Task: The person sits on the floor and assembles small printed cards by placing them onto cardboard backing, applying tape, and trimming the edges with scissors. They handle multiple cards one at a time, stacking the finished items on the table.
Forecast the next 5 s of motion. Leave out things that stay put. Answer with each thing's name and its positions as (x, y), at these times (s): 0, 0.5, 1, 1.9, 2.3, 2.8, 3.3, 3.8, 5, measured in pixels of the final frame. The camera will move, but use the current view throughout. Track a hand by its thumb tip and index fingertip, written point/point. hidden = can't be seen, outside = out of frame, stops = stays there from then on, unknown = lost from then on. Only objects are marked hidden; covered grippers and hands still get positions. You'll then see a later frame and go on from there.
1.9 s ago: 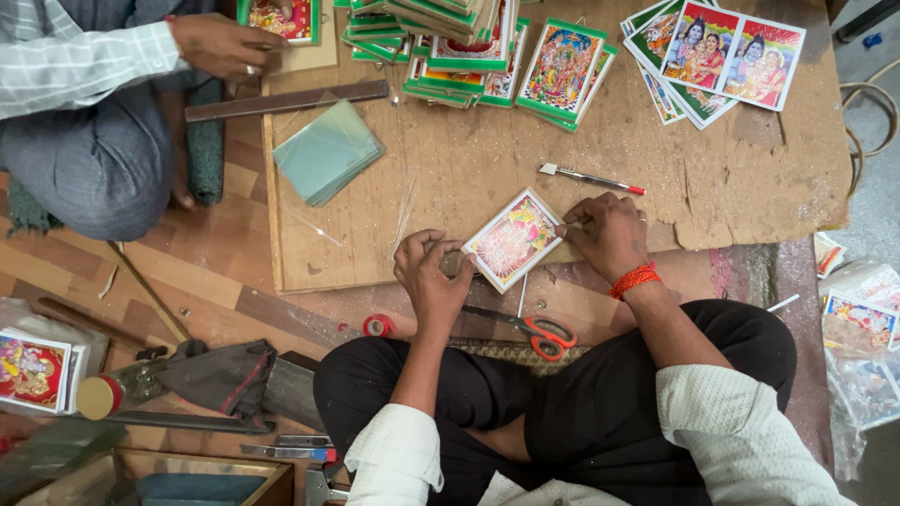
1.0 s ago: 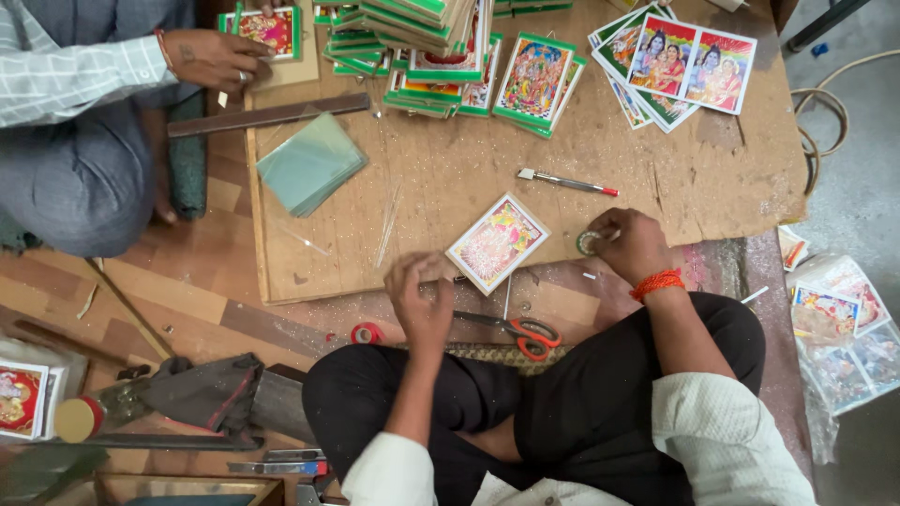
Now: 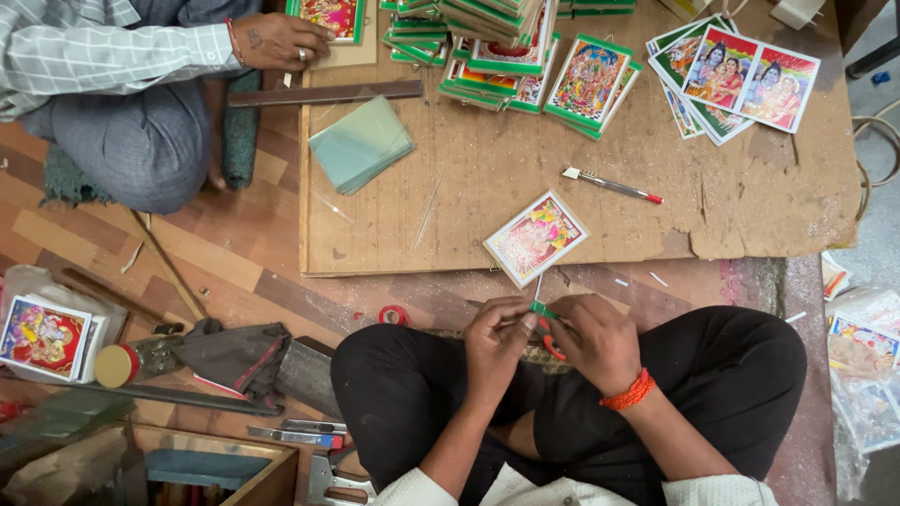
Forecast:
green tape roll: (543, 311) (544, 312) hidden hidden hidden hidden (538, 301) (540, 303) (623, 258)
left hand: (530, 319)/(530, 309) (486, 251)/(479, 253) (486, 246)/(478, 249) (492, 256)/(480, 235) (508, 262)/(483, 238) (457, 223)/(454, 208) (501, 284)/(505, 274) (511, 297)/(512, 289) (502, 216)/(482, 201)
right hand: (550, 322)/(553, 308) (538, 317)/(536, 308) (534, 313)/(529, 300) (531, 311)/(525, 295) (533, 311)/(525, 295) (534, 307)/(527, 289) (541, 304)/(549, 241) (542, 304)/(549, 240) (623, 260)/(609, 254)

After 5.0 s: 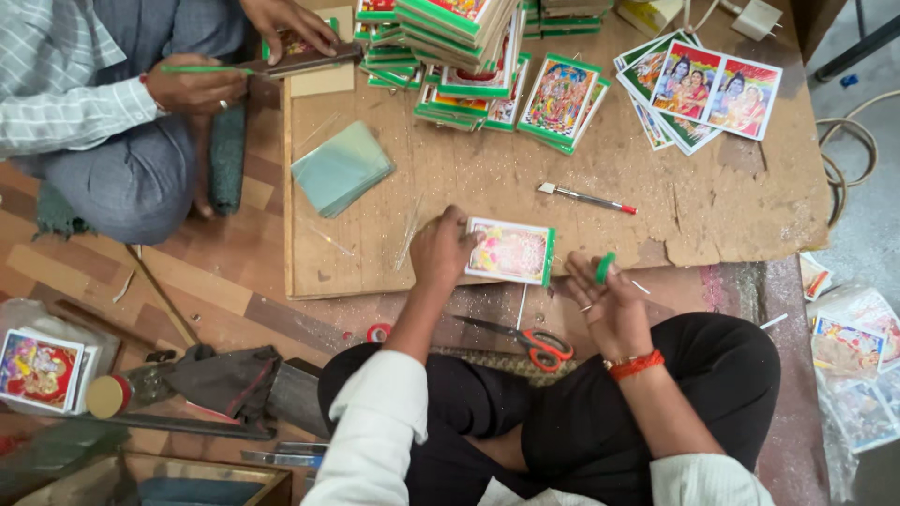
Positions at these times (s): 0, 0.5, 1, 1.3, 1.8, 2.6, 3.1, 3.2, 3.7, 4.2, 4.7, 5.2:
pink and red deity card: (506, 252) (546, 242) (546, 242) (546, 242) (548, 244) (531, 234) stops
green tape roll: (605, 267) (554, 287) (545, 303) hidden hidden hidden hidden hidden hidden (514, 282) (532, 287) (535, 287)
left hand: (485, 231)/(464, 217) (537, 302)/(536, 288) (534, 306)/(535, 303) (507, 275)/(500, 277) (506, 272)/(498, 271) (479, 256)/(466, 232) (506, 274)/(481, 245) (505, 273)/(481, 245) (488, 244)/(477, 238) (523, 281)/(482, 234) (444, 243)/(437, 238) (512, 290)/(515, 277)
right hand: (605, 270)/(591, 264) (558, 291)/(561, 270) (549, 312)/(547, 291) (572, 313)/(566, 301) (571, 311)/(568, 302) (555, 305)/(538, 289) (528, 265)/(541, 209) (523, 280)/(532, 223) (538, 291)/(514, 241) (536, 302)/(516, 236) (515, 303)/(550, 238) (530, 294)/(533, 237)

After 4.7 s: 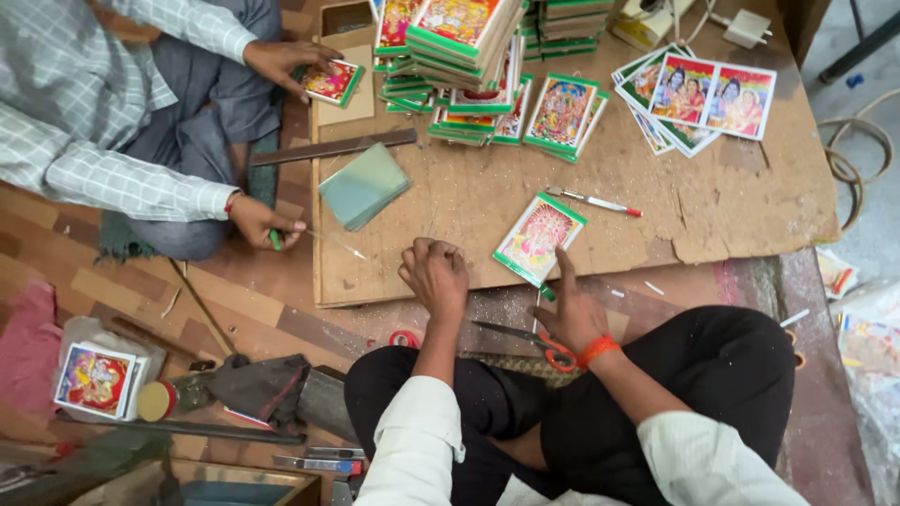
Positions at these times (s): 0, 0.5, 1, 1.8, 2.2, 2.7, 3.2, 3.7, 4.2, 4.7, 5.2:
pink and red deity card: (540, 239) (539, 239) (538, 238) (536, 220) outside outside stops
green tape roll: (547, 292) (550, 292) (551, 290) (605, 255) stops
orange-handled scissors: (541, 342) (541, 342) (541, 342) (541, 342) (541, 342) (541, 342) (539, 347) (525, 330) (583, 393) (588, 407) (322, 402)
left hand: (460, 253)/(453, 248) (527, 295)/(529, 282) (529, 298)/(532, 287) (522, 266)/(515, 218) (468, 74)/(444, 30) (468, 296)/(458, 273) (445, 261)/(428, 241) (407, 280)/(403, 265) (599, 392)/(589, 342) (606, 424)/(571, 353) (365, 383)/(305, 381)
right hand: (532, 309)/(562, 245) (545, 299)/(545, 244) (549, 297)/(542, 244) (593, 241)/(595, 221) (590, 231)/(594, 214) (593, 236)/(594, 225) (546, 349)/(532, 327) (537, 331)/(531, 304) (586, 409)/(578, 372) (603, 454)/(594, 420) (497, 423)/(491, 404)

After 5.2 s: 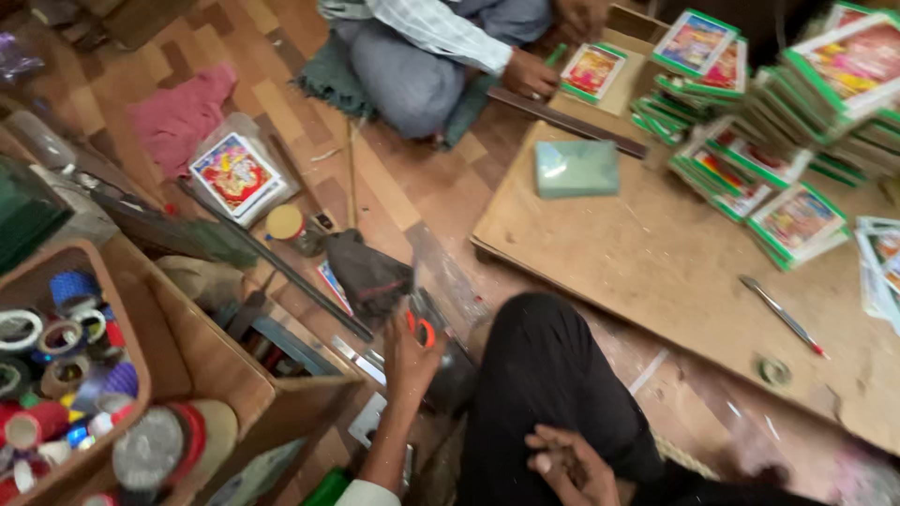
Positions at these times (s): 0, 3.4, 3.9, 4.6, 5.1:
orange-handled scissors: (419, 318) hidden hidden hidden (432, 258)
small bunch of deity prints with brown-gold top picture: hidden outside (890, 501) outside (683, 298)
right hand: (541, 443)/(540, 423) outside outside (899, 393)/outside (688, 317)/(702, 306)

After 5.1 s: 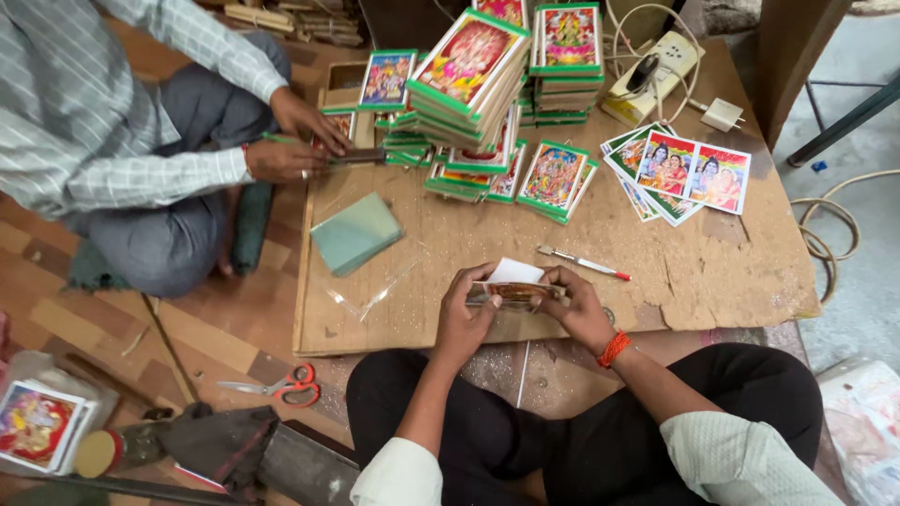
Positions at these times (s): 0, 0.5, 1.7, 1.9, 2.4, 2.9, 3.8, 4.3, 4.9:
small bunch of deity prints with brown-gold top picture: (515, 288) (516, 296) (515, 319) (576, 316) (866, 473) (797, 489) (685, 244) (670, 233) (654, 220)
left hand: (494, 298)/(489, 266) (501, 310)/(495, 284) (506, 303)/(498, 297) (491, 310)/(484, 296) (462, 304)/(455, 298) (470, 313)/(465, 301) unknown
right hand: (531, 301)/(535, 284) (530, 317)/(541, 252) (543, 310)/(539, 303) (621, 319)/(621, 305) (891, 479)/outside (825, 504)/(852, 494) (692, 242)/(703, 220) (871, 297)/(866, 260) (661, 235)/(660, 215)

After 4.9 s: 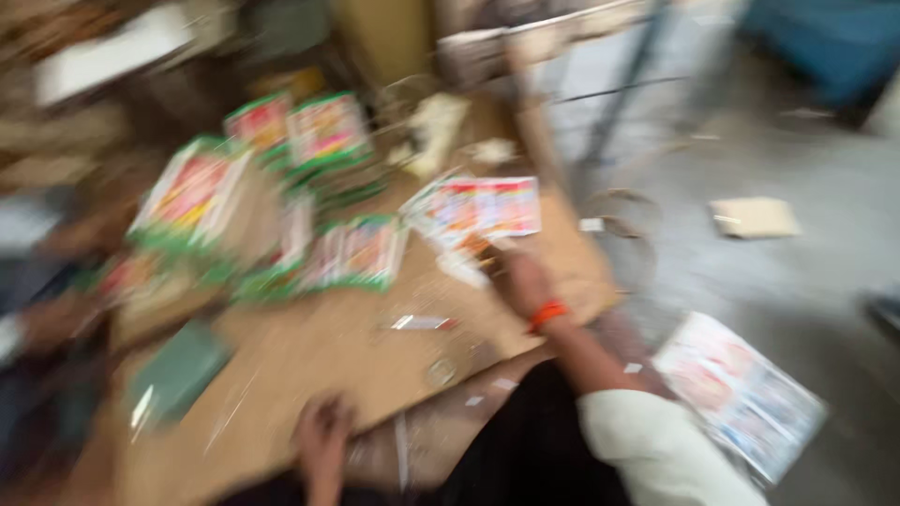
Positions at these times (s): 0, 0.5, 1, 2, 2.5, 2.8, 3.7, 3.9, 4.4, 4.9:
craft knife with red tip: (422, 323) (422, 323) (422, 323) (420, 317) (471, 273) (485, 267) stops
green-edged multicoloured deity card: (368, 250) (368, 250) (368, 250) (368, 250) (368, 250) (368, 250) (378, 317) (379, 384) stops
left hand: (343, 389)/(335, 378) (383, 393)/(364, 350) (408, 375)/(404, 358) (378, 382)/(373, 372) (364, 388)/(357, 379) (184, 393)/(155, 400) (146, 418)/(140, 423) (188, 419)/(180, 423) (356, 416)/(340, 407) (361, 429)/(352, 417)
right hand: (487, 268)/(482, 251) (421, 339)/(398, 329) (380, 381)/(369, 340) (458, 315)/(449, 289) (478, 273)/(474, 251) (398, 274)/(405, 238) (407, 338)/(387, 303) (431, 390)/(394, 373) (445, 408)/(443, 366) (440, 402)/(432, 378)

